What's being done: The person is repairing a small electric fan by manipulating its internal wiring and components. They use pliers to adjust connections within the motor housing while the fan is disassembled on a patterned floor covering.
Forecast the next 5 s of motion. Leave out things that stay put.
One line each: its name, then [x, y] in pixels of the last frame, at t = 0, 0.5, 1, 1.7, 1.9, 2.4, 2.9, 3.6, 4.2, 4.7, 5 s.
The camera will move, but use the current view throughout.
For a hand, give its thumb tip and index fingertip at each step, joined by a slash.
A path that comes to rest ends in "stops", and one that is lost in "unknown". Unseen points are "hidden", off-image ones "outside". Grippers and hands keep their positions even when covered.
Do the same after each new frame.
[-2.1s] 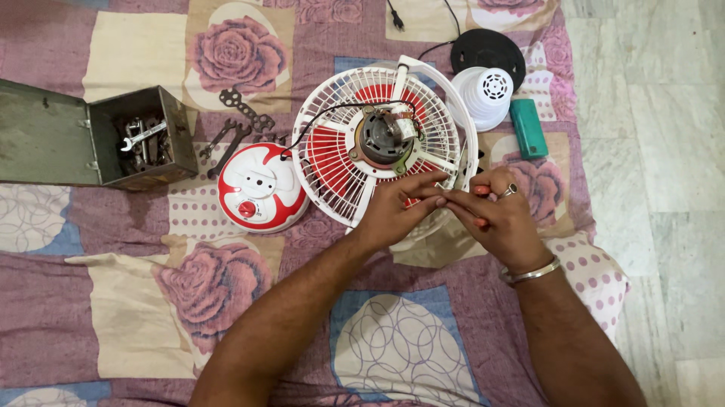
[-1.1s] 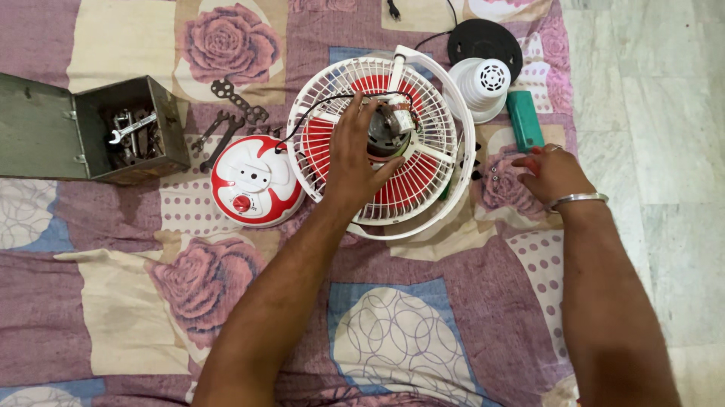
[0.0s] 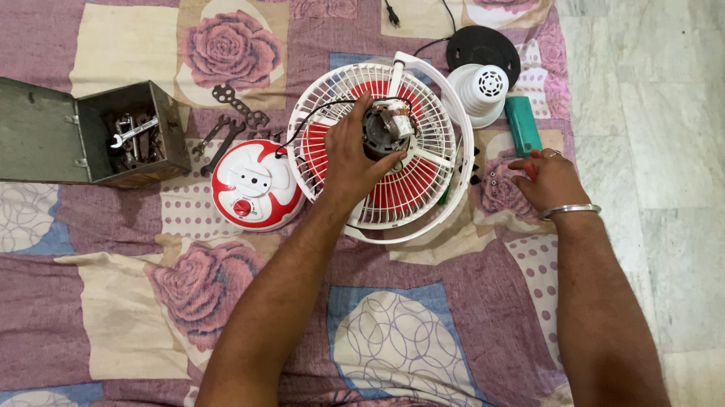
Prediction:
left hand: [405, 160]/[366, 94] [404, 159]/[372, 96] [402, 158]/[375, 98] [408, 164]/[378, 103] [402, 164]/[379, 99] [405, 165]/[369, 95] [397, 163]/[371, 98] [399, 171]/[375, 97] [403, 166]/[366, 97] [410, 169]/[368, 103] [404, 174]/[372, 102]
right hand: [514, 181]/[511, 165] [514, 181]/[510, 166] [513, 179]/[513, 162] [515, 174]/[514, 153] stops

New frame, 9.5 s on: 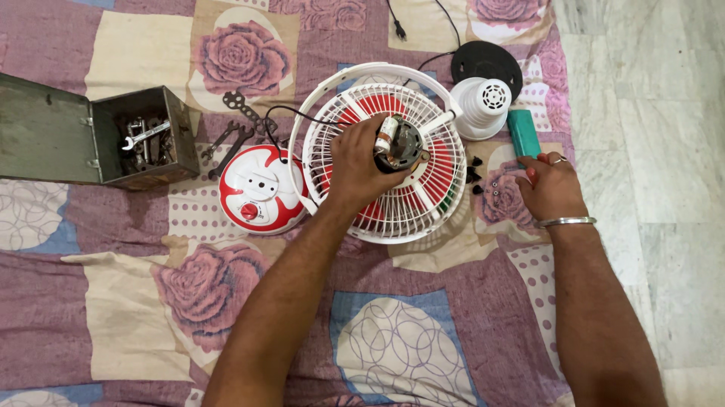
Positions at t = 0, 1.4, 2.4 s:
red-handled pliers: [531, 172] [512, 210] [449, 201]
left hand: [408, 175]/[382, 115] [465, 253]/[463, 207] [421, 204]/[414, 215]
right hand: [519, 179]/[520, 158] [589, 171]/[567, 146] [451, 214]/[459, 179]

